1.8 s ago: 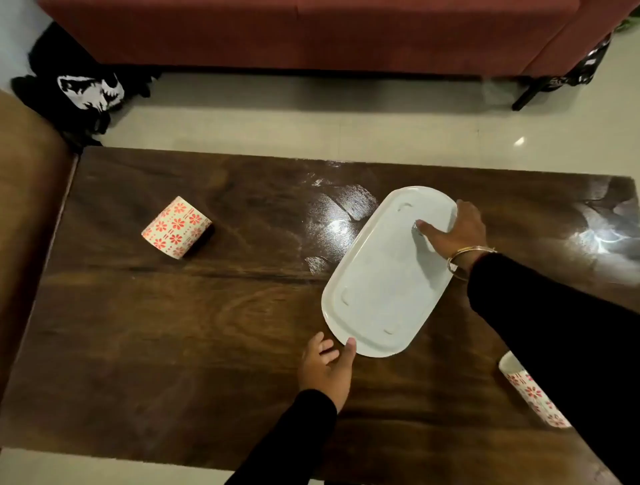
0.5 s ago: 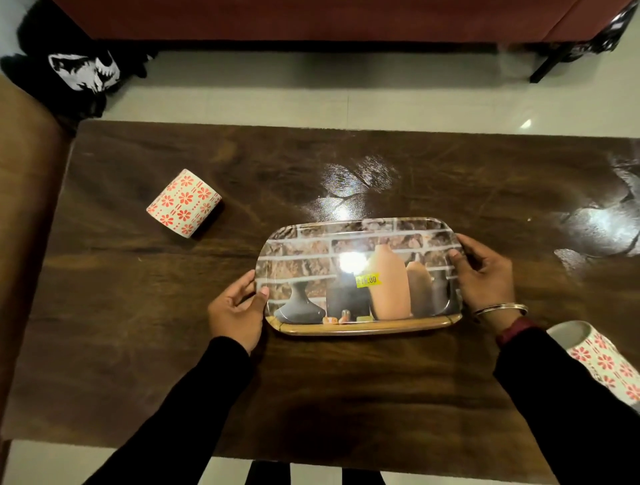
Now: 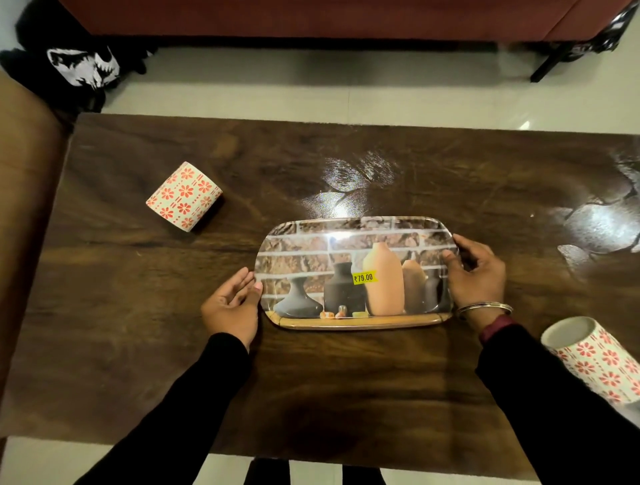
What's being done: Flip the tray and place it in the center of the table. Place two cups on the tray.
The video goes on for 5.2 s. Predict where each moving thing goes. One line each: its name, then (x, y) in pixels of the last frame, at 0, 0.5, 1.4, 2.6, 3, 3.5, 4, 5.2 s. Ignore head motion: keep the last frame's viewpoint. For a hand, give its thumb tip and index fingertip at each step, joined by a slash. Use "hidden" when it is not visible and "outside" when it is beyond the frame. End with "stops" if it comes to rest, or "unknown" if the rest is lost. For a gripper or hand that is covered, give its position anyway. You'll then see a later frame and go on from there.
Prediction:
white mug with red flowers: (594, 360) (594, 360) (631, 367) (431, 262) (432, 261) (426, 258) stops
white mug with red flowers: (184, 196) (184, 196) (184, 196) (184, 196) (184, 196) (176, 195) (185, 203) (303, 263)
left hand: (259, 287)/(246, 273) (275, 281)/(246, 257) (452, 348)/(452, 328) (303, 329)/(294, 312) (290, 318)/(279, 300) (218, 328)/(202, 312) (199, 332)/(181, 315) (259, 287)/(248, 279)
right hand: (446, 254)/(453, 238) (451, 274)/(477, 265) (631, 334)/(602, 363) (386, 260)/(456, 251) (363, 278)/(413, 259) (209, 224)/(176, 182) (187, 223)/(165, 180) (373, 324)/(392, 311)

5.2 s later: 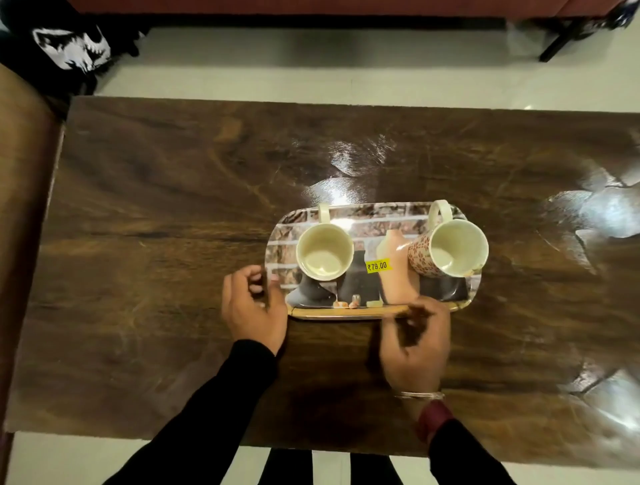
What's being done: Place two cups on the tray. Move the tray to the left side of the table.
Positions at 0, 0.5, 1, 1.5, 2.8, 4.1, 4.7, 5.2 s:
printed serving tray: (372, 261) (373, 261) (345, 247) (172, 219) (85, 202) hidden hidden hidden
left hand: (273, 277)/(262, 269) (272, 256)/(271, 256) (246, 264)/(243, 264) (131, 302)/(130, 306) (167, 289)/(142, 282) outside outside outside
right hand: (391, 313)/(411, 300) (468, 264)/(468, 251) (444, 224)/(443, 212) (222, 127)/(219, 117) (209, 194)/(231, 168) outside outside outside

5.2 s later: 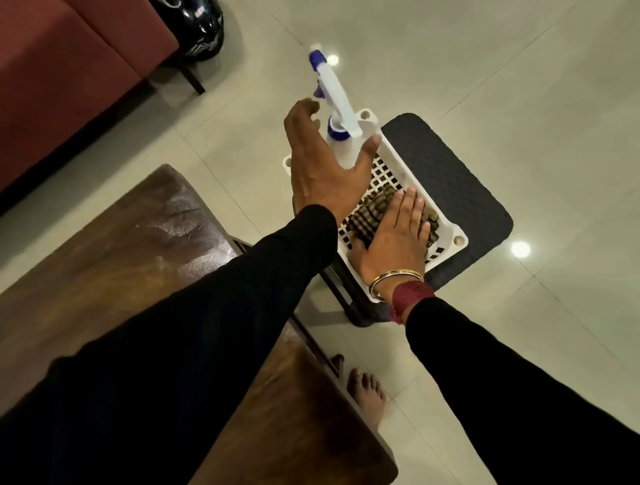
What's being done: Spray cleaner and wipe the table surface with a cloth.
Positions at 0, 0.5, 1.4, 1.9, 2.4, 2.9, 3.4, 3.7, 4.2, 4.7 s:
white spray bottle with blue nozzle: (341, 132) (341, 132) (185, 330) (162, 353) (148, 412) outside outside outside outside outside
brown checkered cloth: (385, 215) (388, 219) (278, 210) (170, 198) (162, 210) (173, 203) (178, 279) (210, 269) (236, 333) (295, 431)
left hand: (380, 137)/(316, 107) (367, 110)/(310, 82) (161, 298)/(142, 296) (126, 318)/(104, 320) (107, 372)/(98, 362) (161, 451)/(140, 439) outside/(178, 483) outside outside outside
right hand: (354, 233)/(406, 190) (357, 235)/(405, 192) (253, 189)/(267, 185) (163, 221)/(161, 175) (154, 242)/(137, 198) (161, 234)/(145, 189) (185, 315)/(143, 277) (206, 309)/(173, 265) (239, 378)/(198, 334) (297, 484)/(258, 438)

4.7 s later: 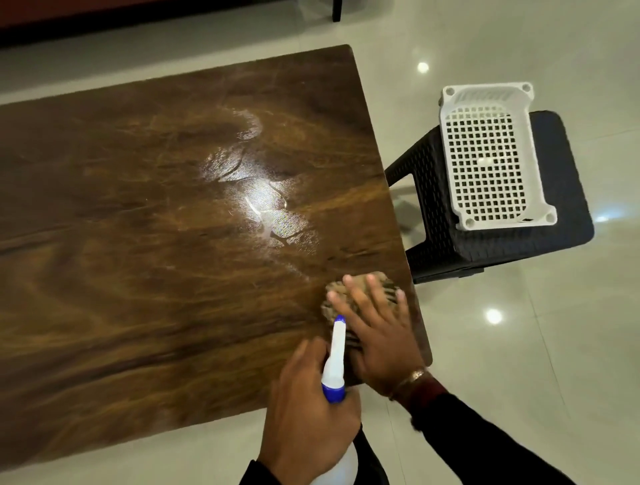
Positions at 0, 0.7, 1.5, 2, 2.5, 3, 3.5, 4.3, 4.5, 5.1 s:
white spray bottle with blue nozzle: (334, 412) (318, 441) (272, 414) (243, 357) (233, 286) (243, 249) (241, 235) (221, 231) (219, 247) (191, 297)
brown checkered cloth: (360, 303) (367, 308) (333, 267) (314, 206) (280, 169) (272, 130) (268, 85) (247, 123) (243, 71) (232, 96)
left hand: (354, 390)/(342, 354) (337, 413)/(325, 393) (296, 376)/(278, 357) (272, 321)/(252, 304) (254, 259)/(240, 243) (266, 221)/(248, 207) (263, 209)/(244, 193) (241, 205)/(215, 192) (240, 221)/(212, 204) (211, 264)/(188, 253)
right hand: (344, 342)/(337, 290) (332, 338)/(345, 287) (301, 295)/(313, 245) (286, 238)/(293, 185) (258, 207)/(255, 152) (251, 167)/(247, 117) (246, 121)/(243, 73) (246, 158)/(218, 116) (226, 104)/(216, 58) (214, 130)/(206, 84)

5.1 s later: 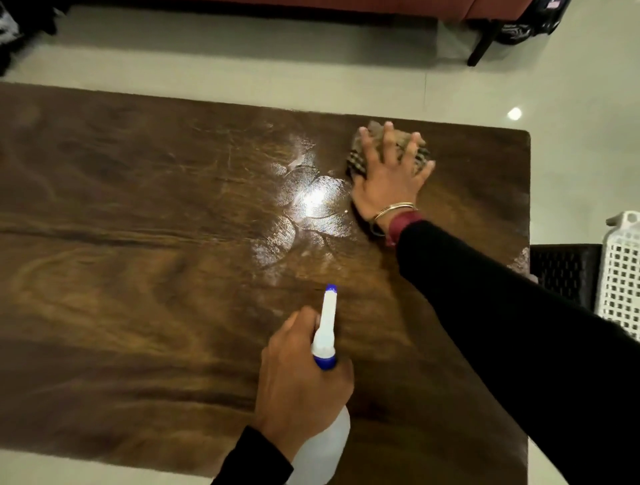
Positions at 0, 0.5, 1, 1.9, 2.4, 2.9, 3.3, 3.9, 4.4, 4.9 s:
white spray bottle with blue nozzle: (323, 392) (287, 476) outside outside outside outside (190, 470) (223, 366) (220, 329) (211, 277)
brown checkered cloth: (387, 152) (405, 215) (399, 318) (369, 440) (280, 420) (249, 374) (283, 280) (283, 223) (300, 191) (326, 130)
left hand: (347, 357)/(327, 337) (314, 442)/(294, 418) outside/(289, 465) outside outside (210, 481)/(205, 442) (220, 427)/(208, 402) (247, 325)/(236, 311) (248, 292)/(234, 275) (236, 245)/(223, 233)
right hand: (355, 180)/(364, 132) (373, 237)/(382, 191) (370, 348)/(377, 293) (345, 479)/(337, 420) (246, 462)/(247, 414) (217, 408)/(211, 362) (247, 313)/(253, 261) (254, 251)/(255, 205) (272, 223)/(274, 170) (295, 153)/(306, 110)

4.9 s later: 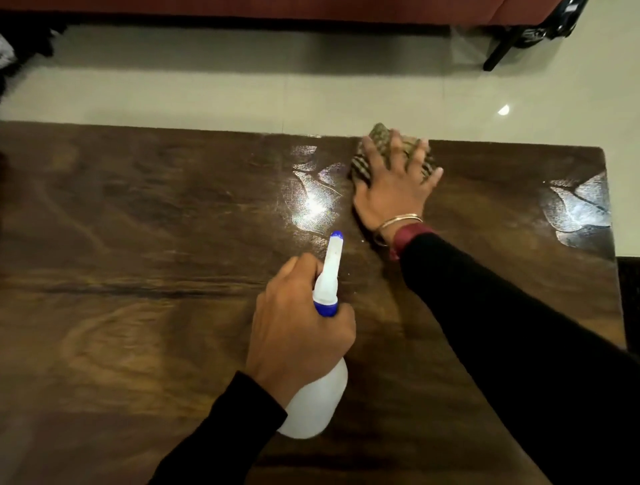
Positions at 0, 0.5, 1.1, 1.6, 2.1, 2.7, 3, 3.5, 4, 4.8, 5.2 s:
white spray bottle with blue nozzle: (321, 343) (291, 339) (252, 403) (225, 484) outside outside outside outside outside outside outside
brown checkered cloth: (392, 158) (368, 143) (293, 159) (328, 194) (339, 236) (325, 322) (305, 455) outside (219, 444) (235, 450) (197, 443)
left hand: (343, 304)/(325, 289) (312, 298)/(296, 281) (281, 353)/(257, 339) (267, 430)/(241, 412) outside/(226, 474) outside outside outside outside outside outside
right hand: (357, 183)/(368, 137) (335, 167)/(345, 122) (269, 191)/(266, 146) (295, 223)/(301, 175) (307, 259)/(315, 211) (286, 353)/(295, 298) outside/(266, 445) outside (189, 484)/(184, 429) outside/(198, 432) outside/(154, 444)

